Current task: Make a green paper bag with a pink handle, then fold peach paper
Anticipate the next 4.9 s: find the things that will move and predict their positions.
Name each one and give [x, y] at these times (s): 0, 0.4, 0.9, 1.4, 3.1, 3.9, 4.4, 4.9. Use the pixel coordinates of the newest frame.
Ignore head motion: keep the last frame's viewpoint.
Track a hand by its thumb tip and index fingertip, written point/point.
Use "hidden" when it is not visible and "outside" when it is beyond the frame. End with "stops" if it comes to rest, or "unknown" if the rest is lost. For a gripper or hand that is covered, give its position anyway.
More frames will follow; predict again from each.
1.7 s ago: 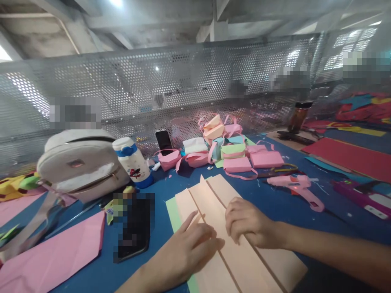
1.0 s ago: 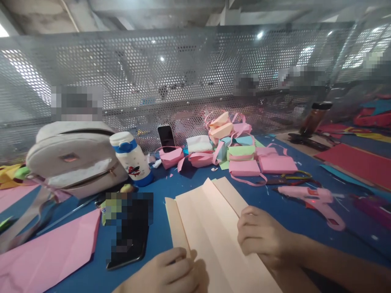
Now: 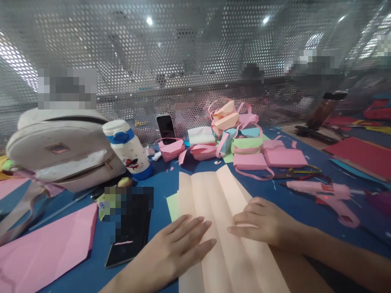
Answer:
creased peach paper sheet: [221, 234] [221, 228] [230, 241] [229, 279] [215, 260] [211, 258] [211, 258] [213, 255]
left hand: [196, 251]/[215, 241] [192, 245]/[208, 234] [188, 261]/[205, 240] outside/[188, 244] unknown
right hand: [244, 226]/[229, 229] [246, 223]/[234, 223] [266, 238]/[248, 233] [260, 246]/[285, 261] [238, 284]/[209, 244] [235, 270]/[208, 236] [234, 269]/[208, 237] [234, 267]/[208, 240]

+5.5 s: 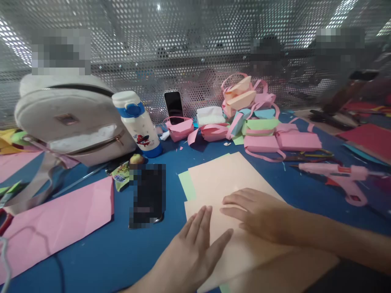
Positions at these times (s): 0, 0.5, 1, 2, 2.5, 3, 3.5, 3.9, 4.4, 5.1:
creased peach paper sheet: [235, 236] [239, 237] [239, 241] [242, 229] [241, 228] [252, 252] [261, 246] [272, 249] [272, 252] [262, 248]
left hand: [212, 241]/[232, 226] [216, 281]/[237, 259] outside/[231, 286] [229, 282]/[235, 266] [224, 281]/[231, 253] outside/[233, 258] [226, 192]/[223, 204] [237, 199]/[220, 219] [235, 202]/[212, 219] [229, 199]/[223, 217]
right hand: [238, 223]/[221, 215] [235, 221]/[211, 219] [237, 222]/[210, 218] [242, 211]/[232, 211] [226, 201]/[222, 192] [218, 210]/[224, 202] [241, 202]/[233, 187] [235, 198]/[239, 198] [234, 203]/[240, 201] [227, 199]/[231, 197]

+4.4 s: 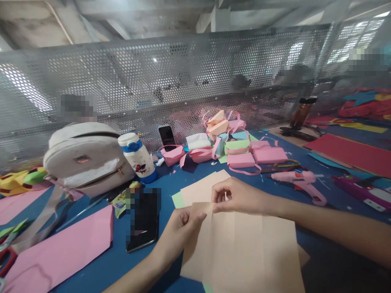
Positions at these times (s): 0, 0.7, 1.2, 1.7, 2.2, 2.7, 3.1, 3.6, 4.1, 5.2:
creased peach paper sheet: [239, 248] [236, 249] [235, 249] [234, 235] [231, 227] [233, 230] [235, 229] [237, 231] [236, 231] [235, 237]
left hand: [209, 210]/[197, 229] [205, 208]/[207, 228] [198, 204]/[195, 224] [194, 215]/[191, 223] [192, 214]/[190, 212] [211, 257]/[227, 252] outside/[224, 281] [230, 273]/[250, 258] [246, 254]/[278, 242] outside/[237, 276]
right hand: [212, 212]/[217, 210] [209, 211]/[213, 209] [209, 214]/[212, 211] [206, 210]/[209, 210] [207, 210]/[206, 209] [209, 210]/[206, 214] stops

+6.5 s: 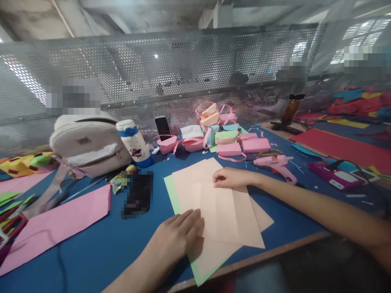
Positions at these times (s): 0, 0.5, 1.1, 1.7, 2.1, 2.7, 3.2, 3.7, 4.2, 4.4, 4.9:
creased peach paper sheet: [223, 212] [212, 211] [203, 197] [198, 198] [207, 180] [198, 180] [204, 181] [206, 203] [208, 213] [207, 212] [205, 211]
left hand: [194, 228]/[201, 220] [177, 209]/[195, 201] [180, 183]/[179, 175] [173, 175]/[164, 161] [194, 200]/[173, 168] [194, 186]/[189, 170] [174, 181]/[171, 182] [164, 192]/[162, 193] [168, 212]/[186, 207] [197, 230]/[211, 205] [197, 229]/[212, 210]
right hand: [214, 186]/[219, 188] [206, 183]/[211, 185] [211, 173]/[206, 172] [213, 182]/[211, 175] [210, 171]/[208, 162] [203, 183]/[197, 170] [232, 175]/[225, 164] [244, 179]/[239, 178] [241, 189]/[227, 192] [217, 225]/[201, 201] [217, 223]/[200, 201]

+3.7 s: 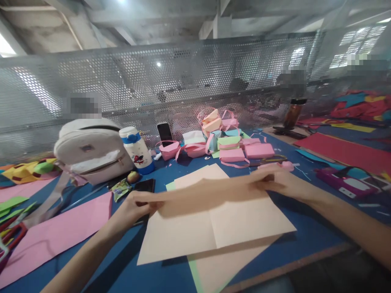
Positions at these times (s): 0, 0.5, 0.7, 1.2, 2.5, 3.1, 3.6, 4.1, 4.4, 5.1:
creased peach paper sheet: [211, 213] [212, 224] [212, 223] [210, 221] [206, 226] [205, 228] [207, 223] [211, 221] stops
left hand: [166, 202]/[164, 202] [170, 222]/[189, 217] [201, 242]/[215, 215] [201, 242]/[216, 220] [216, 287]/[222, 245] [216, 278]/[221, 243] [212, 267]/[223, 242] [206, 251]/[224, 241] [202, 219]/[204, 213] [190, 214]/[194, 214]
right hand: [250, 187]/[243, 186] [246, 198]/[232, 201] [222, 238]/[205, 211] [222, 235]/[203, 210] [176, 229]/[166, 211] [191, 223]/[181, 203] [249, 219]/[238, 193] [239, 211]/[234, 189] [220, 217]/[216, 198] [219, 214]/[210, 210]

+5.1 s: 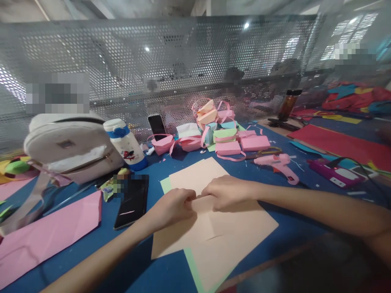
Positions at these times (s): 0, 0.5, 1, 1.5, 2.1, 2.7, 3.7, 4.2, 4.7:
creased peach paper sheet: [210, 215] [214, 206] [197, 200] [196, 197] [184, 193] [185, 200] [175, 190] [178, 185] [193, 189]
left hand: [186, 211]/[190, 210] [176, 202]/[168, 201] [187, 190]/[180, 207] [183, 186]/[184, 201] [170, 176]/[171, 186] [167, 200]/[190, 179] [170, 183]/[172, 171] [156, 190]/[170, 180] [170, 194]/[174, 185]
right hand: [216, 209]/[207, 205] [215, 201]/[214, 200] [201, 185]/[193, 183] [200, 186]/[197, 193] [194, 190]/[194, 193] [189, 185]/[186, 189] [174, 211]/[171, 177] [195, 181]/[186, 166] [218, 185]/[209, 180]

